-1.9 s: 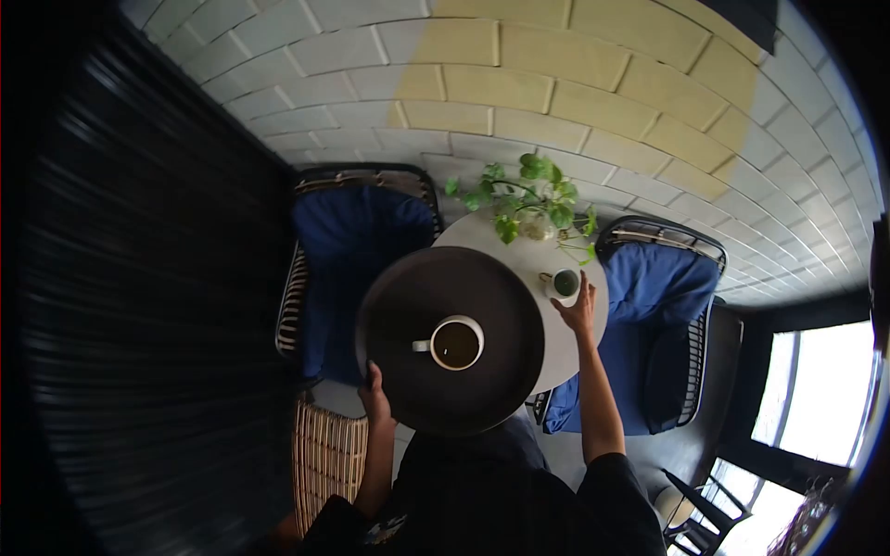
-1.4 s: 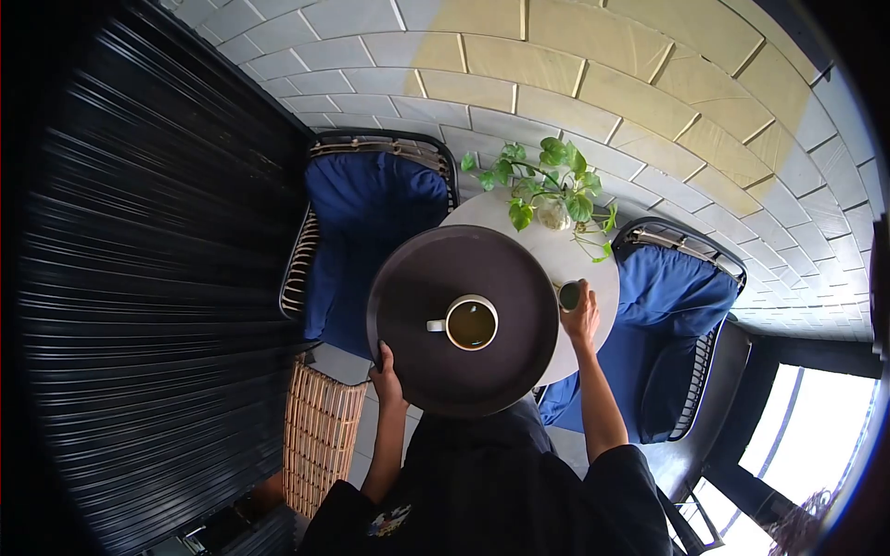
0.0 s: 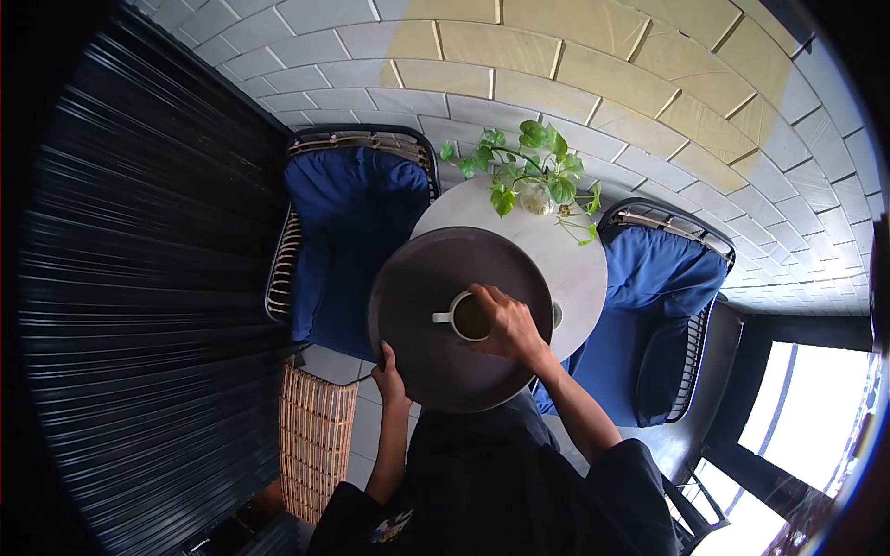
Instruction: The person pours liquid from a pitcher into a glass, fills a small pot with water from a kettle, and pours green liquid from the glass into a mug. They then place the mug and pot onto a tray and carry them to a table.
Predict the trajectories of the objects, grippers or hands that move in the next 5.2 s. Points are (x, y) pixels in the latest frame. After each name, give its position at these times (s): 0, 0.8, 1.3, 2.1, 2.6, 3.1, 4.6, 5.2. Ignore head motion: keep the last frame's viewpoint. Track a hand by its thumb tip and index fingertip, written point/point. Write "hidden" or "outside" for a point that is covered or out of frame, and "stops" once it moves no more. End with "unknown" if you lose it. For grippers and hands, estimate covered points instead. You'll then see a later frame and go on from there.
round dark brown tray: (460, 320) (420, 333) (440, 342) (435, 322) (438, 327) (490, 354) outside outside
plain white mug: (471, 317) (573, 266) (564, 260) stops
gray mug with gold handle: (556, 314) (556, 314) (556, 314) (549, 313) (575, 314) (540, 441) outside outside
left hand: (383, 342)/(392, 346) (358, 373)/(369, 371) (374, 380)/(388, 380) (369, 360)/(378, 358) (368, 360)/(378, 359) (406, 349)/(416, 349) (589, 555)/(583, 551) outside
right hand: (474, 338)/(476, 286) (560, 277)/(582, 251) (550, 271)/(580, 244) (531, 329)/(547, 293) (559, 320)/(577, 286) (539, 384)/(569, 352) outside outside

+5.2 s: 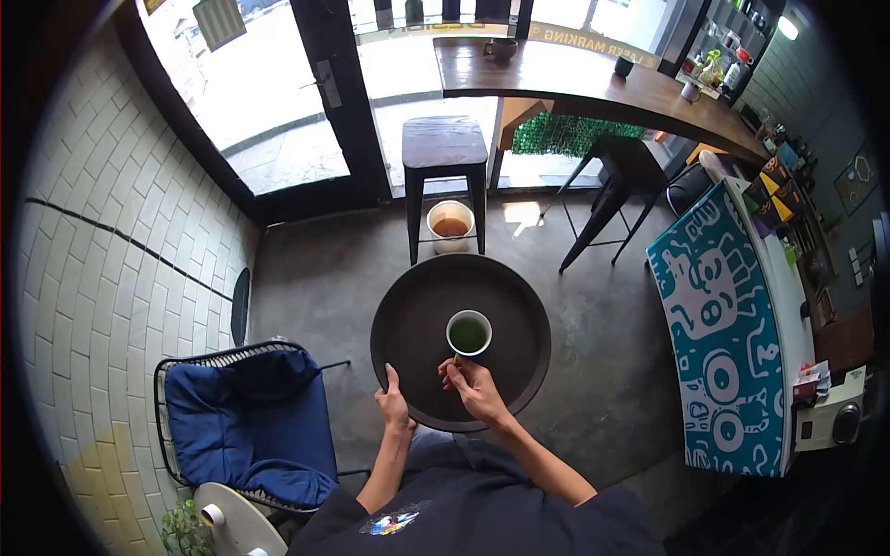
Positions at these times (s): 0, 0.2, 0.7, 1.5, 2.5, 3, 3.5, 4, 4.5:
round dark brown tray: (460, 342) (459, 305) (408, 272) (436, 302) (448, 294) (451, 292) (441, 292) (442, 332) (536, 468)
gray mug with gold handle: (469, 334) (474, 290) (451, 214) (455, 223) (465, 208) (462, 202) (444, 213) (424, 326) (553, 473)
left hand: (385, 364)/(398, 371) (390, 322)/(404, 335) (359, 300)/(369, 317) (412, 336)/(428, 357) (424, 327)/(438, 341) (430, 326)/(445, 337) (422, 328)/(442, 354) (464, 392)/(468, 388) (603, 479)/(583, 472)
right hand: (447, 368)/(440, 369) (463, 314)/(460, 325) (458, 221)/(459, 233) (454, 215)/(455, 221) (447, 203)/(457, 199) (449, 198)/(457, 197) (445, 212)/(451, 220) (442, 313)/(451, 303) (573, 458)/(560, 449)

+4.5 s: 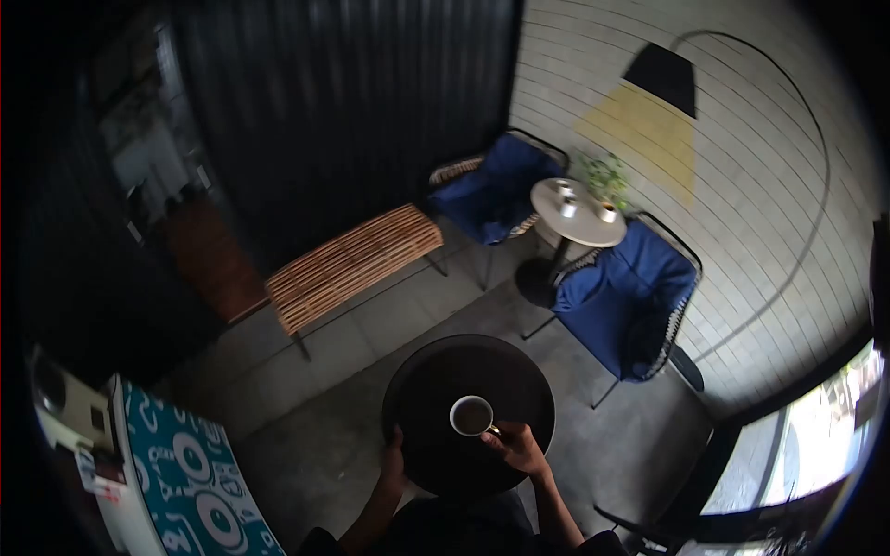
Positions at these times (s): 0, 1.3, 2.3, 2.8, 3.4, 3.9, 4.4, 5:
round dark brown tray: (467, 414) (176, 361) (119, 312) (102, 335) (82, 368) (78, 416) (75, 451) hidden
gray mug with gold handle: (471, 416) (178, 354) (119, 309) (101, 331) (80, 363) (75, 410) (72, 448) hidden
left hand: (396, 425)/(407, 425) (167, 412)/(177, 415) (105, 340)/(114, 354) (95, 361)/(104, 367) (74, 389)/(80, 390) (80, 429)/(84, 427) (77, 454)/(80, 451) unknown
right hand: (482, 435)/(491, 438) (178, 299)/(188, 306) (124, 273)/(129, 280) (100, 298)/(108, 303) (80, 337)/(86, 342) (68, 398)/(74, 402) unknown

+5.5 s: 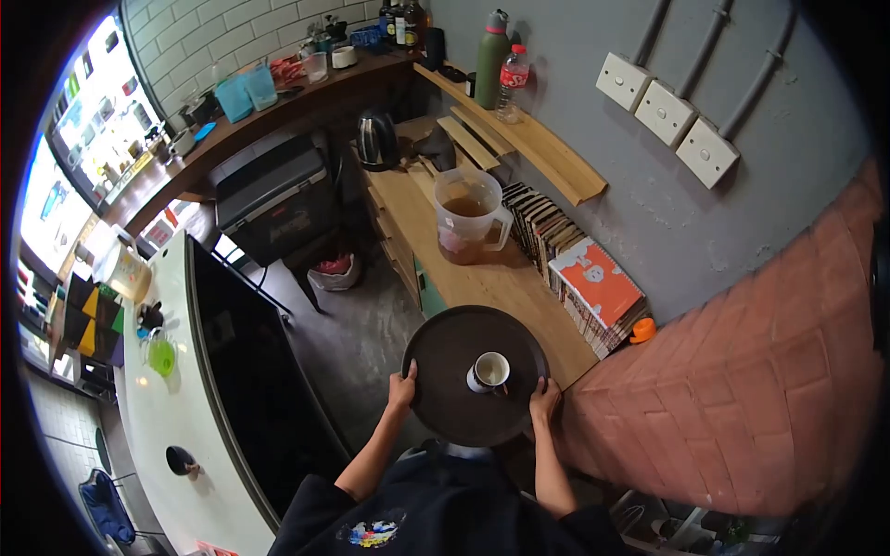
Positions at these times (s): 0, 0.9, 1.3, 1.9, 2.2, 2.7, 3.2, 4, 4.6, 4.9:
round dark brown tray: (476, 375) (509, 327) (505, 324) (505, 324) hidden hidden hidden hidden hidden hidden
gray mug with gold handle: (488, 371) (520, 332) (507, 319) (284, 312) (198, 371) (167, 411) (154, 427) (146, 433) stops
black mug with wooden handle: (179, 460) (179, 460) (179, 460) (179, 460) (179, 460) (179, 460) (179, 460) (177, 461) (171, 420) (167, 405)
left hand: (414, 359)/(421, 371) (457, 309)/(454, 331) (444, 318)/(441, 325) (271, 337)/(260, 323) (206, 384)/(180, 372) (175, 413)/(149, 413) (161, 421)/(141, 427) (177, 449)/(166, 472) (174, 407)/(160, 426) (169, 390)/(157, 412)
right hand: (540, 378)/(543, 387) (522, 352)/(527, 348) (500, 335)/(509, 346) (289, 329)/(304, 337) (210, 379)/(224, 380) (177, 412)/(187, 410) (160, 411)/(164, 413) (152, 330)/(153, 328) (155, 337)/(164, 334) (156, 336)/(167, 333)

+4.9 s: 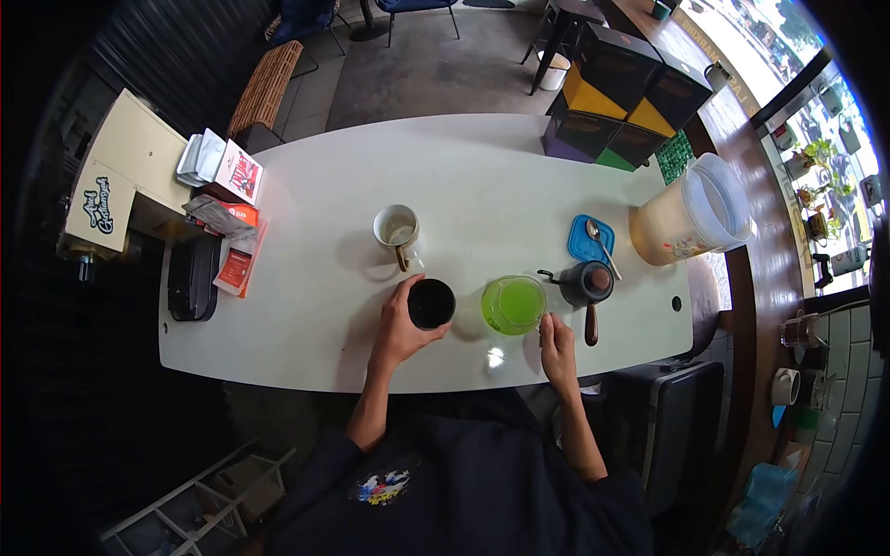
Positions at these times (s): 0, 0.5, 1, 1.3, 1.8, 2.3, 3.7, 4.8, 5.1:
black mug with wooden handle: (430, 304) (441, 291) (441, 291) (449, 295) (459, 304) stops
small glass pitcher of green liquid: (513, 304) (512, 306) (506, 309) (512, 304) (526, 302) (533, 306) (501, 299) stops
left hand: (448, 324)/(422, 275) (459, 309)/(433, 263) (461, 304)/(433, 264) (469, 313)/(444, 270) (472, 323)/(453, 274) (470, 322)/(449, 274) stops
right hand: (547, 314)/(544, 335) (546, 314)/(540, 337) (538, 307)/(546, 334) (543, 300)/(550, 324) (555, 298)/(566, 325) (568, 299)/(581, 331) (513, 293)/(538, 312) stops

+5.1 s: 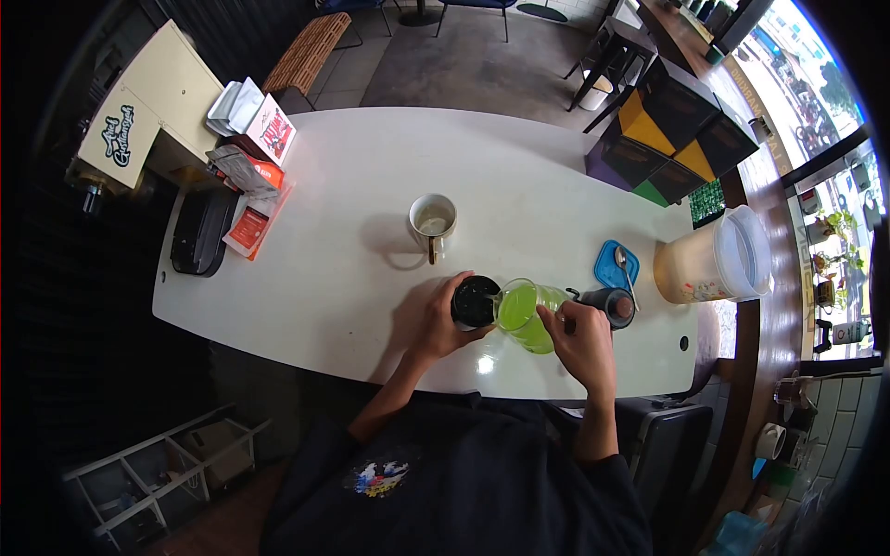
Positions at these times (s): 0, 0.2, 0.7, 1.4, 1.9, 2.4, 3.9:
right hand: (545, 310)/(565, 331) (546, 310)/(566, 331) (543, 313)/(563, 333) (537, 316)/(560, 337) (538, 316)/(561, 337) (540, 317)/(559, 340) (573, 328)/(565, 351)

